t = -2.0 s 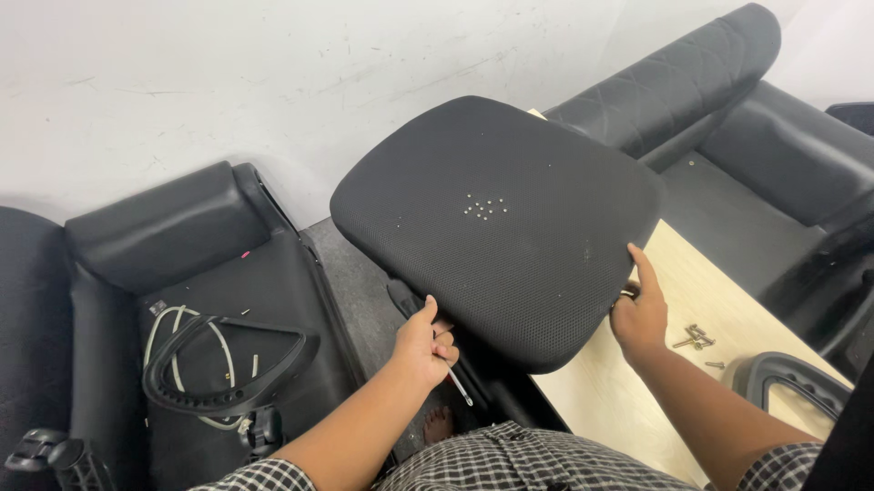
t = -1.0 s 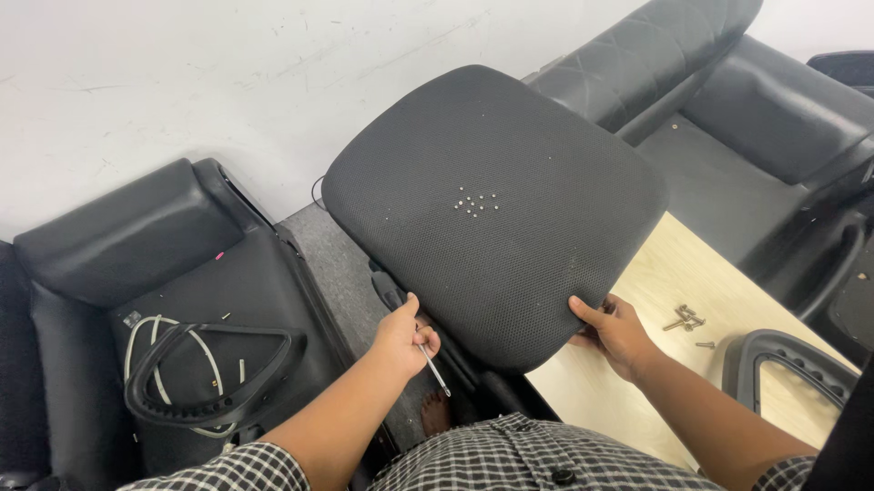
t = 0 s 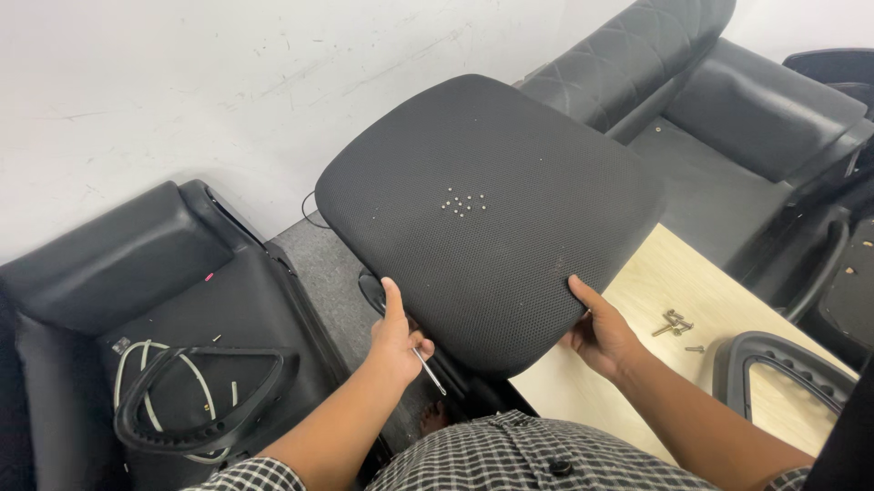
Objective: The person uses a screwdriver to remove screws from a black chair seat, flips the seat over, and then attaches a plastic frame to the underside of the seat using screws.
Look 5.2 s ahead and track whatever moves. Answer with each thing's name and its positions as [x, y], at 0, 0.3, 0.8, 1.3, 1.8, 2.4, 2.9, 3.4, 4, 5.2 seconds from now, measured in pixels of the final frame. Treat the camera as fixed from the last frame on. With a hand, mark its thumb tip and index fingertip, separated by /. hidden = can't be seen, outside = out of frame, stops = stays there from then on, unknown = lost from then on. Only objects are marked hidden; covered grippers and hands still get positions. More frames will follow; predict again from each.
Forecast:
black mesh chair seat: [486, 224] [486, 223] [486, 228] [485, 224] [494, 222] [494, 223] [495, 232] [511, 250] [516, 284] [516, 284]
black-handled screwdriver: [404, 337] [402, 334] [391, 344] [385, 335] [390, 333] [389, 336] [390, 337] [403, 361] [435, 386] [451, 355]
black plastic loop armrest: [781, 390] [781, 390] [781, 390] [781, 390] [781, 390] [781, 390] [781, 390] [781, 390] [797, 447] [720, 325]
left hand: [385, 280]/[410, 312] [423, 284]/[409, 308] [414, 295]/[396, 315] [405, 292]/[392, 306] [414, 299]/[404, 312] [418, 299]/[395, 315] [419, 301]/[411, 324] [427, 321]/[413, 345] [461, 347]/[446, 373] [485, 329]/[469, 357]
right hand: [575, 276]/[559, 295] [641, 271]/[562, 274] [592, 256]/[591, 252] [589, 265]/[595, 246] [597, 276]/[598, 260] [601, 262]/[599, 302] [608, 274]/[610, 303] [631, 308]/[639, 314] [661, 342]/[691, 322] [555, 343]/[536, 294]

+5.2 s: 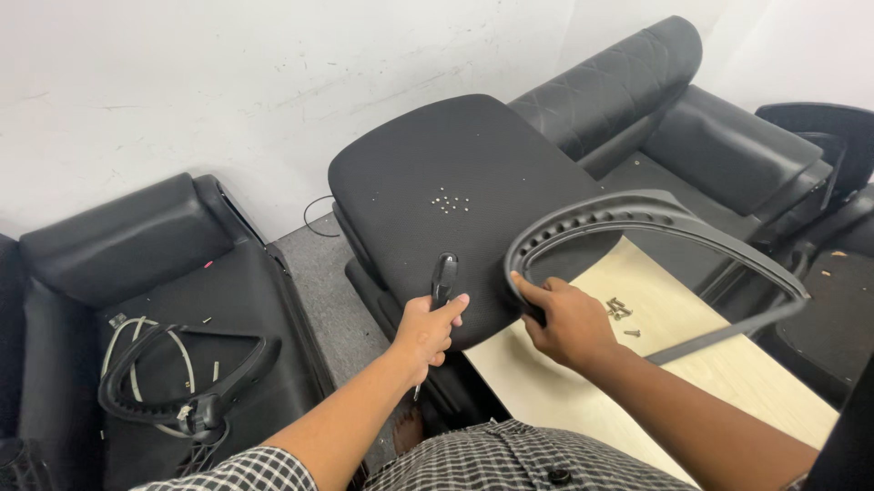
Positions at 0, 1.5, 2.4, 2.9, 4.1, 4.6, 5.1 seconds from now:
black-handled screwdriver: [434, 316] [383, 302] [392, 283] [392, 334] [383, 320] [387, 313] [387, 302]
black plastic loop armrest: [649, 280] [506, 198] [560, 225] stops
black plastic loop armrest: [184, 372] [184, 372] [184, 372] [184, 372] [184, 372] [227, 367] [227, 368]
long curved grey trim strip: [167, 331] [167, 331] [167, 331] [167, 331] [214, 348] [208, 343] [196, 374]
left hand: [466, 297]/[450, 320] [425, 286]/[411, 280] [426, 295]/[416, 300] [383, 350]/[376, 362] [284, 401]/[274, 425] [277, 395]/[271, 387] [253, 383]/[253, 373]
right hand: [529, 318]/[514, 274] [450, 275]/[482, 255] [389, 277]/[386, 248] [402, 313]/[407, 308] [395, 330]/[403, 330] [397, 325]/[405, 325] [396, 316]/[404, 318]

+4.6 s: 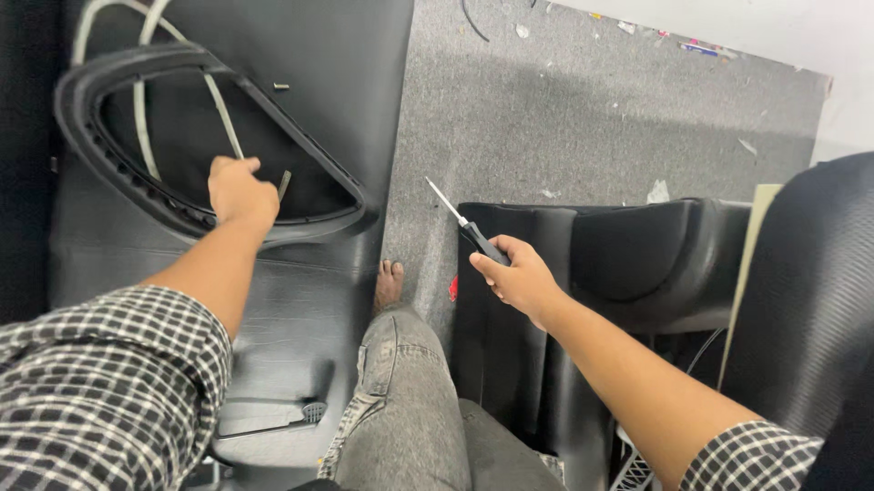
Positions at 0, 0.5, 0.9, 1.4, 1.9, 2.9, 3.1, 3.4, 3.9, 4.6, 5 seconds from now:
black-handled screwdriver: [470, 230] [487, 233] [507, 231] [491, 224] [481, 210] [463, 205] [471, 204] [500, 208] [616, 218] [822, 361] outside
black plastic loop armrest: [212, 147] [182, 202] [216, 243] [192, 236] [250, 229] [298, 219] stops
long curved grey trim strip: [191, 52] [146, 107] [129, 102] [98, 99] [89, 91] outside outside outside outside hidden hidden
left hand: [260, 189]/[257, 171] [237, 167]/[243, 150] [170, 136]/[181, 122] [163, 140]/[157, 119] [129, 117]/[152, 120] outside [118, 16]/[137, 21] [227, 55]/[244, 66] [476, 159]/[464, 181] [657, 365]/[638, 360] [718, 417]/[667, 377]
right hand: [472, 260]/[478, 263] [488, 266]/[492, 270] [505, 269]/[507, 271] [487, 262]/[492, 269] [481, 248]/[487, 260] [463, 240]/[472, 252] [473, 243]/[481, 255] [496, 245]/[502, 260] [573, 271]/[585, 270] [772, 373]/[745, 368] [807, 400]/[792, 402]

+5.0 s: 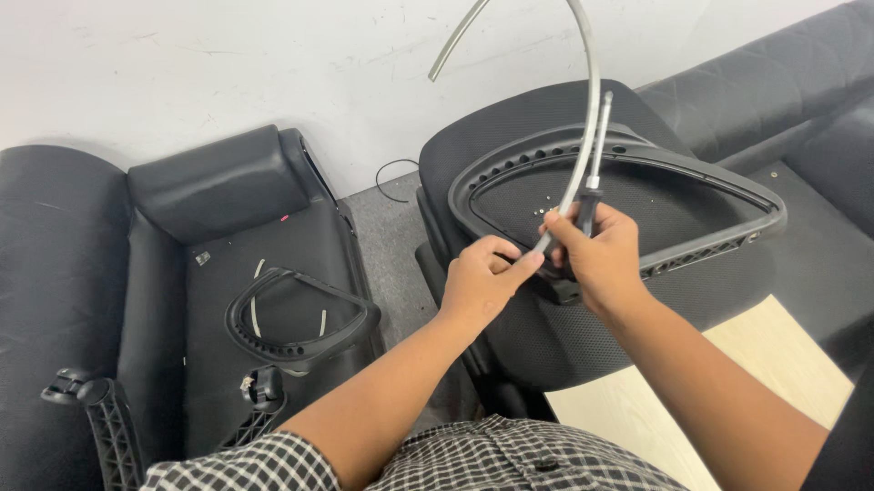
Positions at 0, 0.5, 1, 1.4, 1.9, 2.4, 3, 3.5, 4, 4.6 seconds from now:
black-handled screwdriver: [591, 195] [673, 199] [688, 201] [686, 221] [668, 222] [668, 226] [667, 222] [665, 218] [666, 218] [675, 219]
black plastic loop armrest: [608, 211] [597, 215] [556, 246] [560, 248] [563, 248] [553, 238] [556, 245] stops
long curved grey trim strip: [580, 14] [619, 79] [599, 120] [586, 160] [569, 173] [561, 163] [563, 168] stops
left hand: [530, 255]/[514, 260] [514, 235]/[524, 249] [455, 187]/[460, 206] [450, 190]/[440, 193] [461, 211]/[447, 202] [463, 207]/[460, 220] [465, 213]/[464, 221] [465, 215]/[466, 217] [469, 219]/[468, 220] [469, 222]/[470, 223]
right hand: [551, 215]/[553, 222] [634, 212]/[632, 220] [659, 210]/[648, 218] [664, 231]/[650, 240] [646, 239]/[636, 249] [643, 241]/[643, 253] [642, 241]/[641, 248] [637, 247]/[636, 247] [635, 245]/[634, 245] [647, 248]/[645, 244]

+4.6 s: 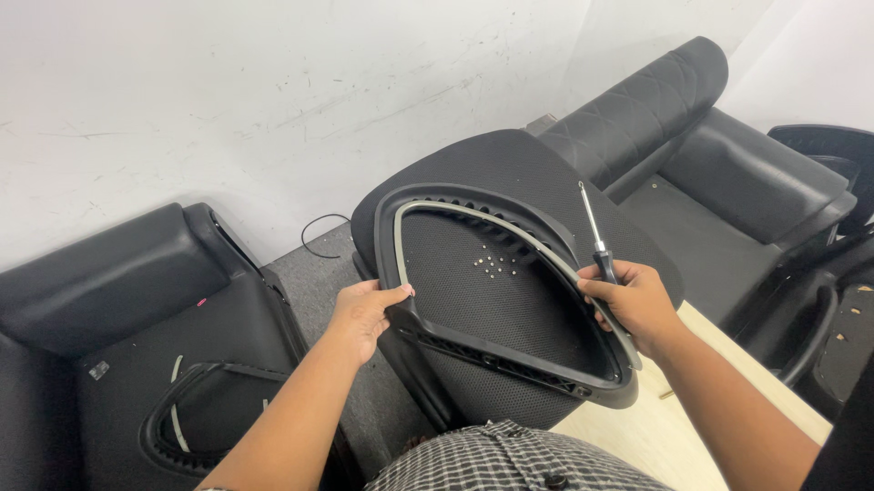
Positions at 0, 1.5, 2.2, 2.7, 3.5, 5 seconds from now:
black-handled screwdriver: [601, 252] [583, 260] [563, 254] [565, 256] stops
right hand: [582, 284]/[579, 279] [566, 297]/[582, 302] [558, 289]/[574, 286] stops

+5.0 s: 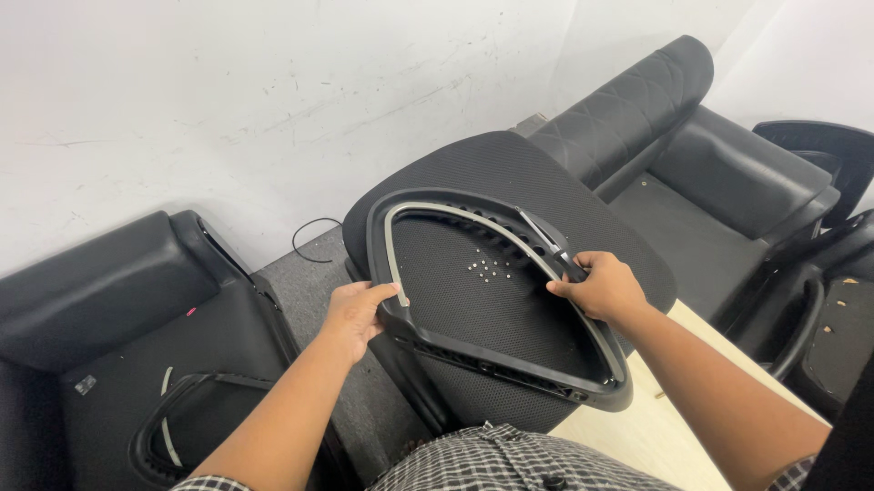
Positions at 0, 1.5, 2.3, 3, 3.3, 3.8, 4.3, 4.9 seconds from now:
black-handled screwdriver: [563, 256] [594, 297] [589, 280] [561, 281] [561, 276] [590, 260] [557, 261] [535, 270]
black plastic loop armrest: [492, 296] [492, 291] [486, 275] [480, 243] [479, 236] stops
long curved grey trim strip: [485, 221] [493, 224] [492, 205] [511, 168] [504, 161] [504, 169] [498, 164] [496, 159]
left hand: [394, 285]/[398, 288] [404, 288]/[381, 267] [396, 245]/[389, 257] [428, 253]/[393, 237] [500, 333]/[494, 329] [509, 329]/[507, 329] [509, 347]/[492, 321] [506, 342]/[494, 336]
right hand: [548, 289]/[567, 290] [589, 339]/[603, 339] [566, 318]/[583, 321] [526, 316]/[546, 310] [520, 310]/[544, 299] [581, 262]/[560, 281] [532, 277]/[529, 272] [513, 293]/[515, 291]

